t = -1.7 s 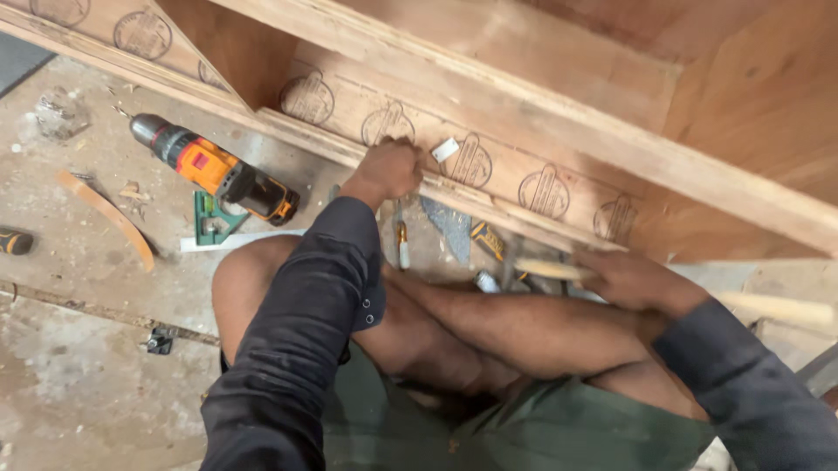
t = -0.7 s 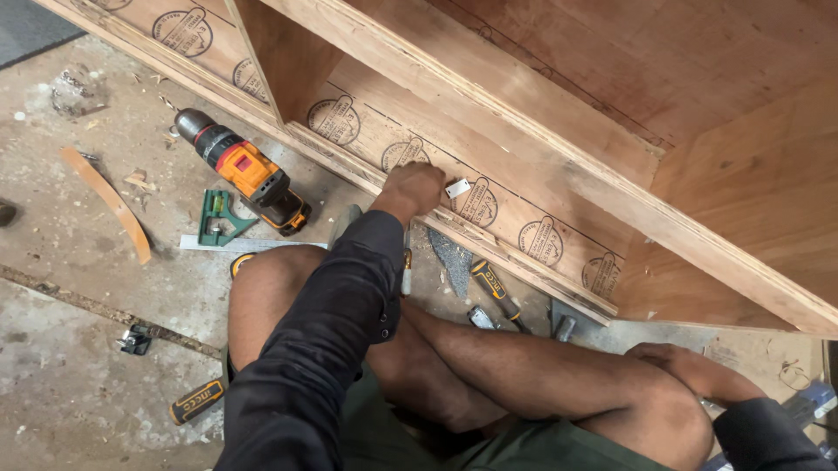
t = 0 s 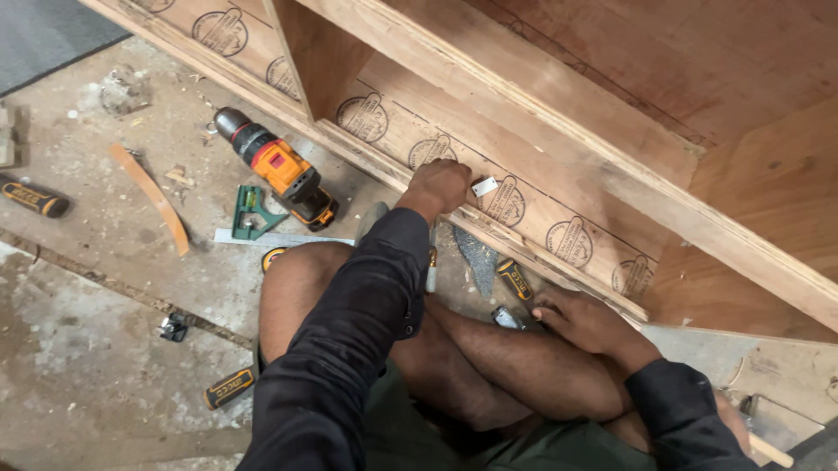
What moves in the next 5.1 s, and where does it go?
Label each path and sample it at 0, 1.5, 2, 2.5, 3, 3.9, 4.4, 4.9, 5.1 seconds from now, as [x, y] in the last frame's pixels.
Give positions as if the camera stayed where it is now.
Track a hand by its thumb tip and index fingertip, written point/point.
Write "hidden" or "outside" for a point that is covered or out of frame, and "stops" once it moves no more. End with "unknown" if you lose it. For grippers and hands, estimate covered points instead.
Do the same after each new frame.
left hand: [464, 188]/[462, 185] [493, 218]/[479, 206] [505, 221]/[480, 198] [497, 217]/[483, 203] [488, 212]/[486, 203] [480, 206]/[484, 197] [466, 196]/[485, 198] [500, 212]/[484, 202] [498, 211]/[482, 199]
right hand: [540, 316]/[538, 306] [570, 302]/[573, 290] [576, 303]/[578, 290] stops

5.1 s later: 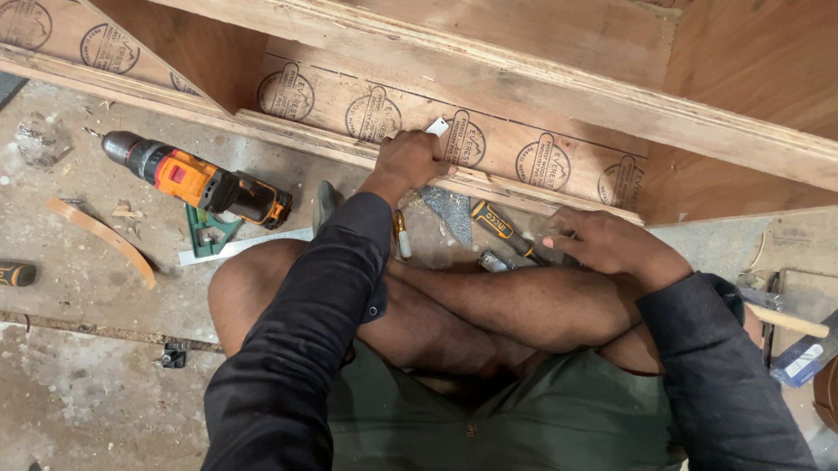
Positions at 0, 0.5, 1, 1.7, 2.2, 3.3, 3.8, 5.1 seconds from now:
left hand: [451, 171]/[434, 163] [432, 163]/[436, 158] [418, 160]/[437, 159] [423, 173]/[439, 159] [427, 165]/[436, 157] [430, 174]/[431, 165] [429, 161]/[434, 159] [431, 171]/[440, 160]

